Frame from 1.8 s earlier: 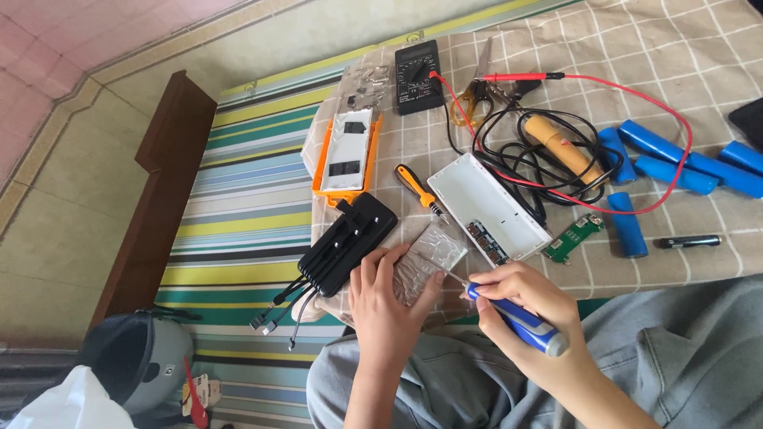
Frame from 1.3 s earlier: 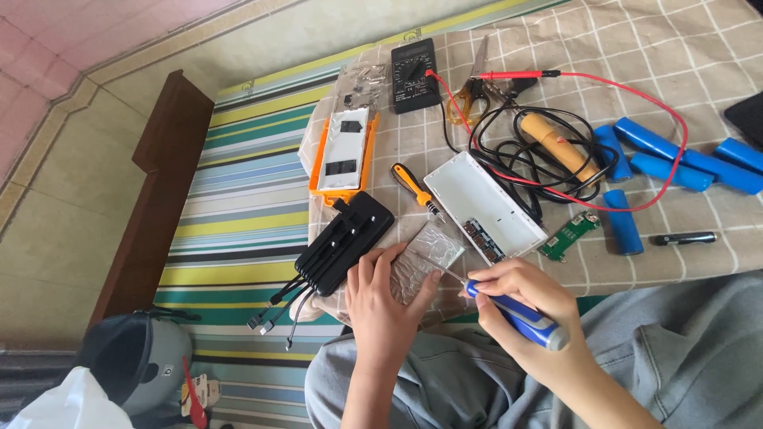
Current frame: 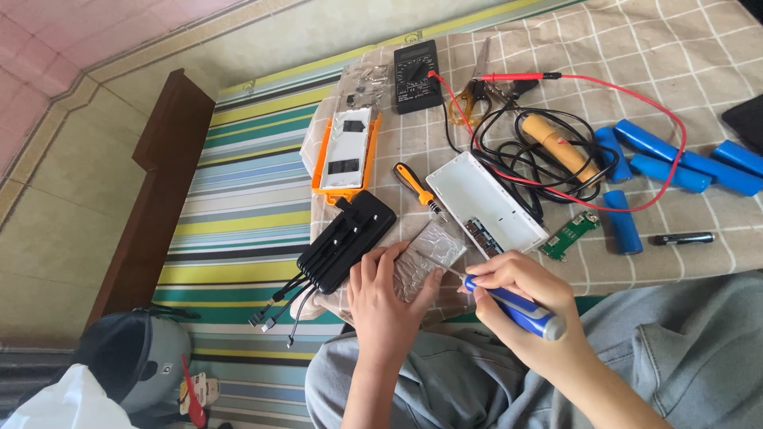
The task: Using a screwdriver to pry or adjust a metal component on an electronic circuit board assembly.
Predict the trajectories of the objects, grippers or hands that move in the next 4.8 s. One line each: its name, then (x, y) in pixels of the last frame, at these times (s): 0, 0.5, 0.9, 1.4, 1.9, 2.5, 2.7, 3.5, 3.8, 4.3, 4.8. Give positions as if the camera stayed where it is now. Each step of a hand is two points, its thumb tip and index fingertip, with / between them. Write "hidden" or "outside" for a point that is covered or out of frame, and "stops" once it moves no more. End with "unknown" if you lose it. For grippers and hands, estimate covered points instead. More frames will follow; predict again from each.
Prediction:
blue and grey screwdriver: (511, 304) (507, 309) (508, 296) (499, 317) (499, 323) (498, 323) (500, 325) (495, 321) (501, 312) (493, 329) (488, 334)
right hand: (472, 301)/(483, 296) (471, 306)/(480, 297) (471, 298)/(480, 290) (467, 315)/(473, 301) (466, 319)/(472, 305) (467, 319)/(473, 304) (466, 320)/(473, 308) (460, 318)/(470, 306) (467, 313)/(475, 303) (462, 327)/(472, 313) (456, 328)/(469, 314)

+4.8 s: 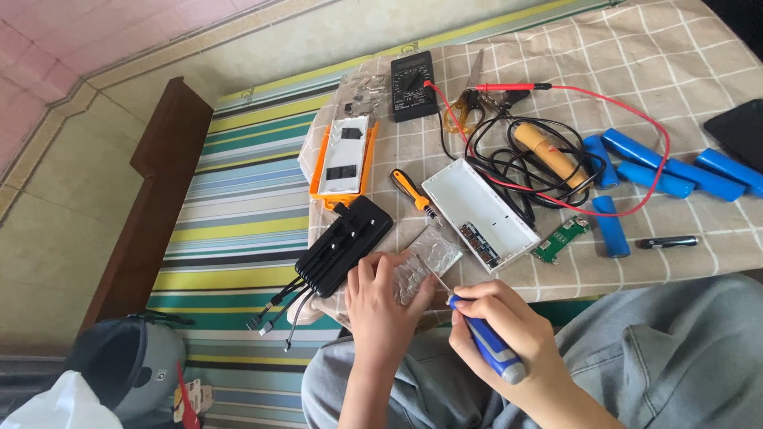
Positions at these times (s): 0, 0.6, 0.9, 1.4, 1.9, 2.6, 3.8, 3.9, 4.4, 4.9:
blue and grey screwdriver: (482, 331) (483, 310) (485, 307) (483, 312) (482, 316) (487, 315) (486, 315) (477, 312) (496, 315) (496, 312)
right hand: (451, 326)/(463, 312) (451, 308)/(462, 295) (454, 303)/(464, 293) (452, 309)/(462, 296) (453, 313)/(464, 300) (458, 313)/(468, 301) (454, 312)/(464, 301) (447, 310)/(457, 298) (465, 313)/(475, 301) (462, 310)/(474, 298)

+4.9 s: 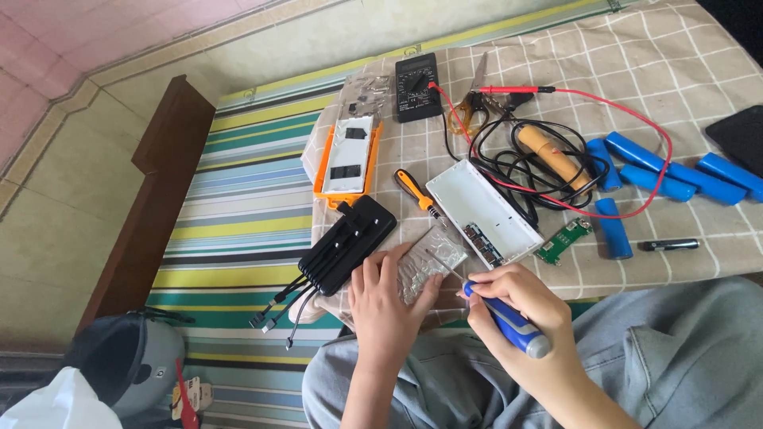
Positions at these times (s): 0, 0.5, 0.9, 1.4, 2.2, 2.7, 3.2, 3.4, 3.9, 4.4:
right hand: (468, 309)/(480, 298) (466, 305)/(476, 294) (467, 306)/(479, 294) (460, 301)/(468, 290) (477, 314)/(486, 301) (484, 309)/(494, 300) (481, 311)/(492, 302) (478, 312)/(488, 300) (478, 306)/(491, 296) (478, 324)/(482, 305)

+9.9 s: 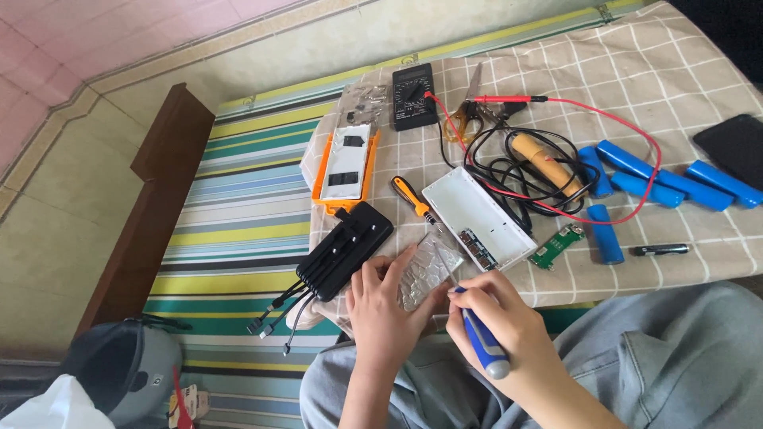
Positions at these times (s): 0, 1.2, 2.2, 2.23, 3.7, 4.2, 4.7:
blue and grey screwdriver: (476, 325) (489, 330) (488, 338) (487, 336) (465, 346) (465, 339) (476, 349)
right hand: (451, 322)/(457, 302) (462, 329)/(469, 310) (462, 335)/(469, 315) (461, 334)/(468, 315) (451, 348)/(448, 323) (447, 333)/(450, 313) (460, 338)/(463, 325)

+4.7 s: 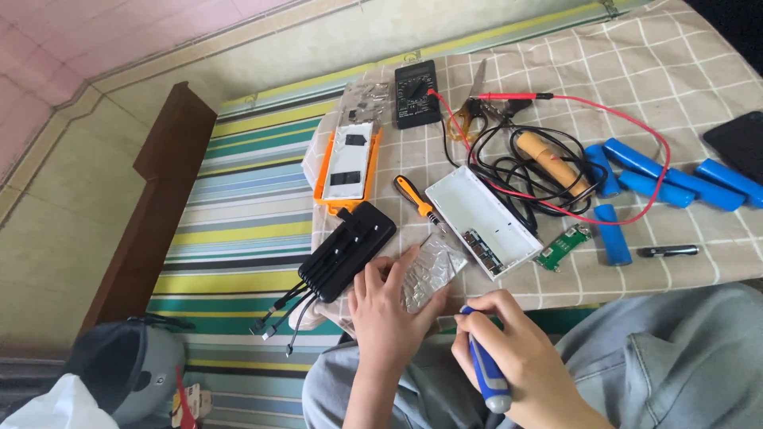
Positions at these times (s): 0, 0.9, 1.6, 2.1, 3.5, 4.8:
blue and grey screwdriver: (479, 353) (473, 342) (479, 351) (471, 339) (477, 345) (476, 351)

